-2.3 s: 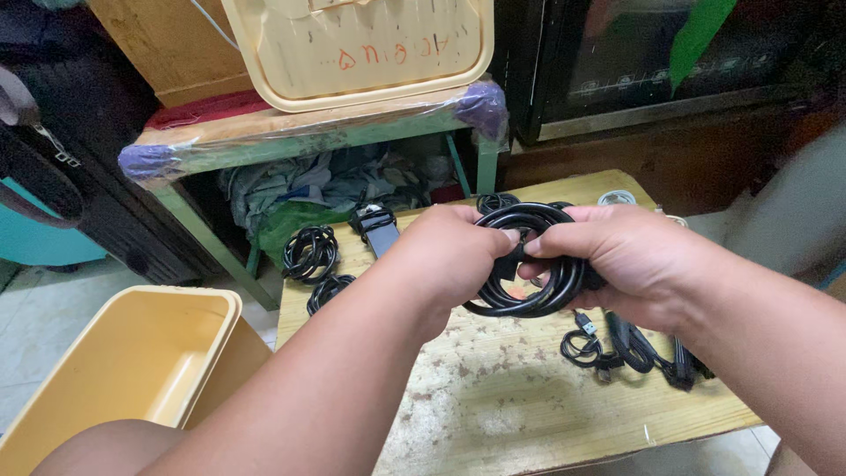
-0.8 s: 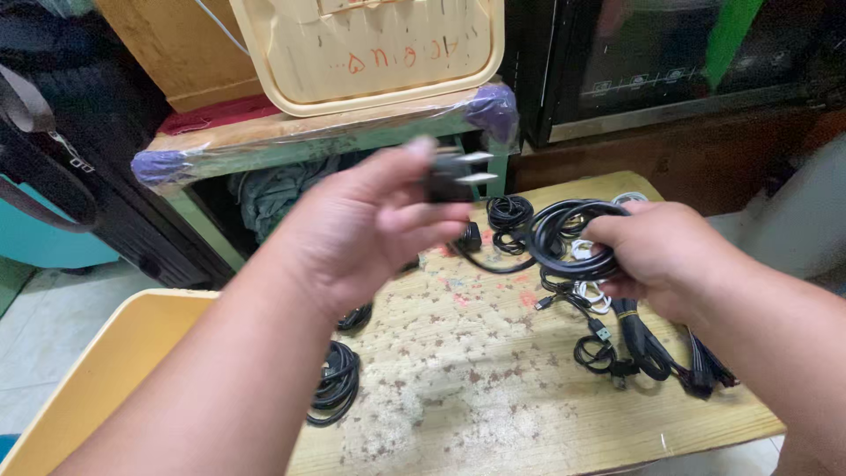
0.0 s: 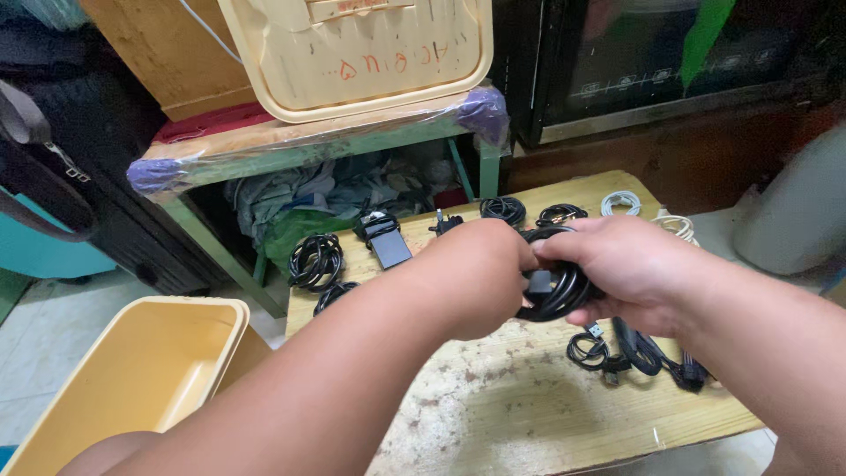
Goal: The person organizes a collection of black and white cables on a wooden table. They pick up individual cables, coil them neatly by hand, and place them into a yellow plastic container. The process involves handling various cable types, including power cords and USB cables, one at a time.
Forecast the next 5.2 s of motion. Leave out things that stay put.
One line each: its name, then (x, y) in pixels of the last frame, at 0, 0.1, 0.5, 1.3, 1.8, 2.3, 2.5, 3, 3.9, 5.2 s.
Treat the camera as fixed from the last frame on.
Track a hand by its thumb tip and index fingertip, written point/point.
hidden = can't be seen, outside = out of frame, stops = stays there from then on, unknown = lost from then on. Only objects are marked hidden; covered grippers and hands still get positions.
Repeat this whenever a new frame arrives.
thick black power cord with round-pin plug: (553, 275) (540, 281) (536, 248) (532, 243) (534, 222) (582, 257) (577, 260) (559, 250) (568, 251) (544, 281)
left hand: (504, 299)/(534, 289) (508, 294)/(519, 286) (489, 238)/(475, 229) (528, 245)/(499, 218) (539, 257)/(539, 263) (570, 325)/(562, 361) (565, 342)/(541, 376) (588, 300)/(578, 309) (572, 237)/(572, 250) (553, 273)/(493, 277)
right hand: (538, 239)/(534, 259) (525, 246)/(525, 268) (545, 220)/(536, 237) (541, 216)/(529, 227) (558, 195)/(543, 207) (598, 236)/(605, 246) (597, 235)/(601, 246) (580, 237)/(593, 233) (558, 229)/(550, 243) (550, 261)/(545, 270)

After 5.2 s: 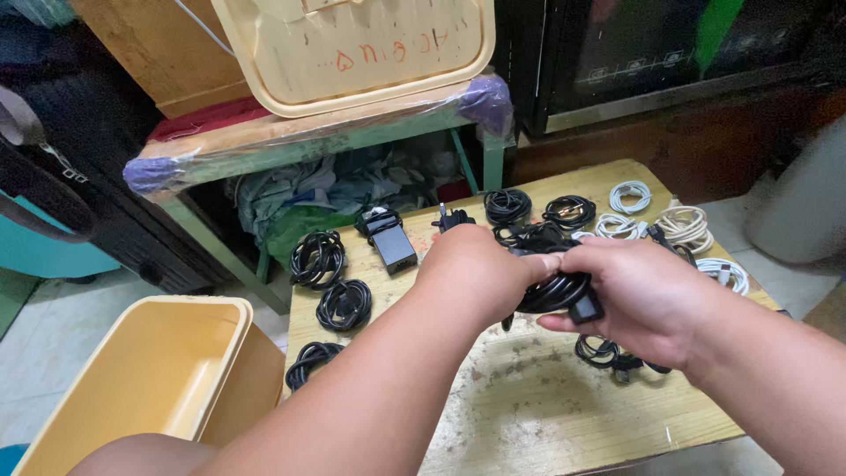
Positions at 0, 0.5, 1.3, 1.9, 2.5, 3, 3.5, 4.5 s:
thick black power cord with round-pin plug: (549, 278) (549, 275) (516, 276) (493, 341) (477, 337) (492, 250) stops
large coiled black cable: (312, 364) (312, 364) (312, 364) (312, 364) (312, 364) (312, 364) (366, 363) (434, 260)
left hand: (557, 269)/(495, 274) (550, 280)/(509, 295) (492, 263)/(477, 294) (460, 328)/(458, 320) (444, 348)/(438, 336) (448, 293)/(435, 274) (362, 346)/(338, 343) (393, 295)/(386, 286)
right hand: (555, 256)/(549, 265) (555, 245)/(546, 255) (518, 247)/(511, 258) (514, 307)/(499, 326) (509, 321)/(513, 313) (515, 285)/(518, 278) (487, 324)/(487, 323) (444, 309)/(443, 303)

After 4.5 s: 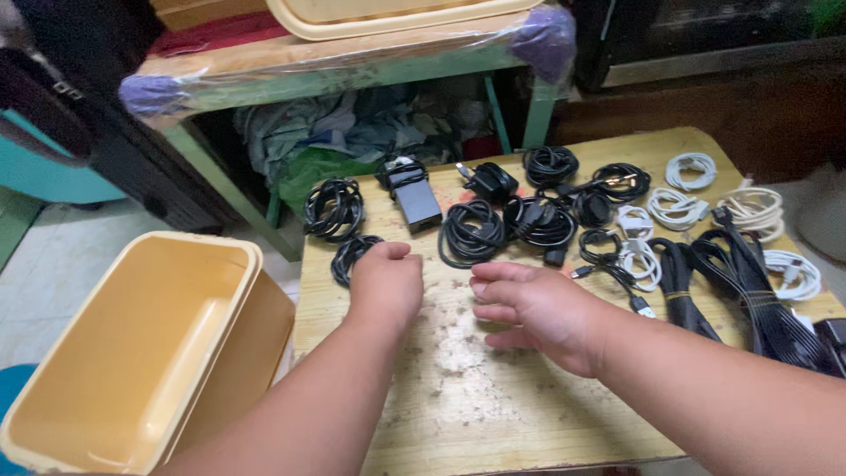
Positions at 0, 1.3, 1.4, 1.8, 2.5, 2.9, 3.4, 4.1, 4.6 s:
loosely twisted black cable coil: (334, 209) (334, 209) (334, 209) (334, 209) (334, 209) (334, 209) (334, 209) (345, 172) (402, 220)
compact coiled black power cord: (353, 259) (353, 259) (353, 259) (353, 259) hidden hidden (359, 243) (469, 408) (469, 408)
yellow plastic container: (143, 354) (131, 380) (115, 386) (26, 356) outside outside (47, 326) (81, 288) (80, 290)
left hand: (416, 258)/(408, 248) (234, 400)/(235, 395) (220, 387)/(222, 384) (172, 349)/(166, 350) (178, 380)/(192, 368) (227, 336)/(222, 324) (312, 235)/(289, 247) (349, 252)/(295, 177) (342, 252)/(306, 186)
right hand: (477, 283)/(472, 274) (286, 384)/(303, 369) (296, 378)/(310, 364) (343, 296)/(347, 288) (271, 293)/(292, 268) (310, 242)/(309, 247) (367, 245)/(346, 195) (328, 266)/(302, 228) (354, 312)/(328, 272)

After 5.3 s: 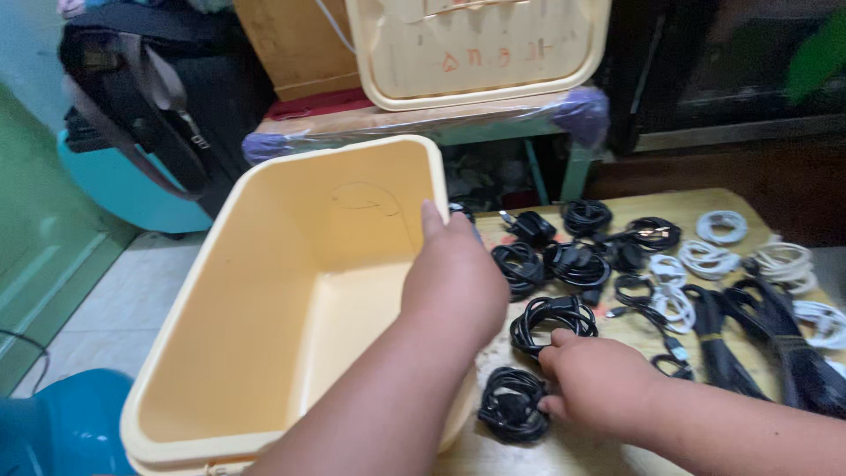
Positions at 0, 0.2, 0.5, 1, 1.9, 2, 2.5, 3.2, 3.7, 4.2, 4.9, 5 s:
thick black power cord with round-pin plug: (578, 264) (578, 264) (578, 264) (578, 264) (578, 264) (578, 264) (578, 264) (578, 264) (578, 264) (579, 272) (581, 282) (594, 272)
loosely twisted black cable coil: (553, 327) (564, 337) (573, 335) (577, 294) (376, 259) (373, 272) (373, 294) (347, 270) stops
yellow plastic container: (301, 311) (302, 308) (318, 311) (321, 311) (339, 314) (332, 310) (330, 299) (336, 238) stops
left hand: (476, 271)/(454, 223) (479, 281)/(458, 230) (488, 262)/(460, 211) (503, 244)/(476, 213) (356, 255)/(364, 251) (354, 268)/(362, 263) (351, 279)/(343, 281) (412, 294)/(394, 304) (545, 160)/(542, 157) (594, 294)/(585, 290) (537, 293)/(540, 289) (545, 287)/(548, 283)
right hand: (551, 409)/(552, 375) (580, 355)/(589, 342) (591, 323)/(624, 316) (605, 292)/(605, 293) (389, 327)/(392, 292) (389, 327)/(391, 294) (402, 331)/(418, 308) (411, 265)/(409, 237) (557, 314)/(558, 318) (610, 334)/(599, 340) (604, 315)/(590, 327) (612, 302)/(590, 319)

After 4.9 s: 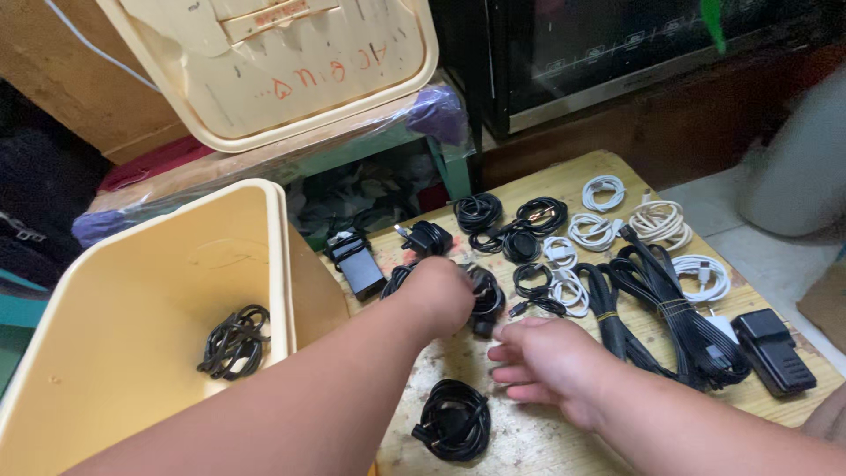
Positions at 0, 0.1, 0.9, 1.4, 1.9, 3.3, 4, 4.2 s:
thick black power cord with round-pin plug: (481, 294) (489, 282) (486, 297) (480, 299) (493, 299) (508, 290) (501, 283) (484, 285)
left hand: (443, 315)/(448, 308) (448, 309)/(452, 302) (497, 291)/(463, 270) (498, 294)/(467, 293) (515, 286)/(497, 291) (512, 283)/(487, 295) (523, 260)/(475, 287) (510, 265)/(463, 284)
right hand: (503, 329)/(498, 340) (508, 313)/(497, 330) (498, 325)/(505, 313) (503, 324)/(508, 315) (516, 307)/(502, 308) (525, 252)/(522, 241) (520, 249)/(522, 222) (508, 274)/(504, 232)

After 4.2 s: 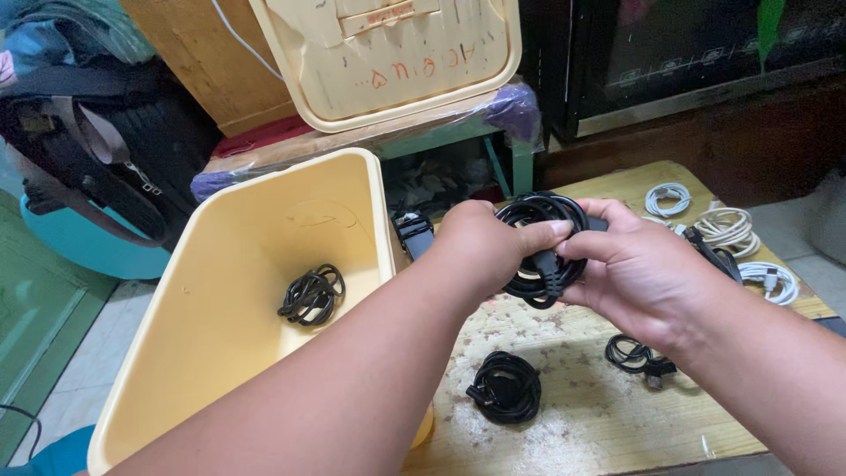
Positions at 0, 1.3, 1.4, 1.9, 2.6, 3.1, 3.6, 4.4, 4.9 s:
thick black power cord with round-pin plug: (542, 247) (548, 235) (542, 215) (376, 188) (355, 275) (362, 274) (349, 257) stops
large coiled black cable: (466, 283) (466, 283) (466, 283) (466, 283) (466, 283) (466, 283) (466, 283) (459, 257) (561, 308)
left hand: (569, 229)/(521, 248) (540, 241)/(511, 215) (524, 208)/(520, 200) (358, 179)/(370, 184) (347, 270)/(349, 272) (339, 282)/(341, 285) (313, 146)/(311, 139) (478, 296)/(477, 297) (587, 281)/(579, 299)
right hand: (565, 239)/(562, 207) (558, 223)/(559, 203) (566, 193)/(551, 195) (446, 148)/(437, 173) (463, 273)/(466, 289) (471, 287)/(473, 301) (485, 266)/(484, 279) (557, 289)/(549, 299) (578, 256)/(547, 280)

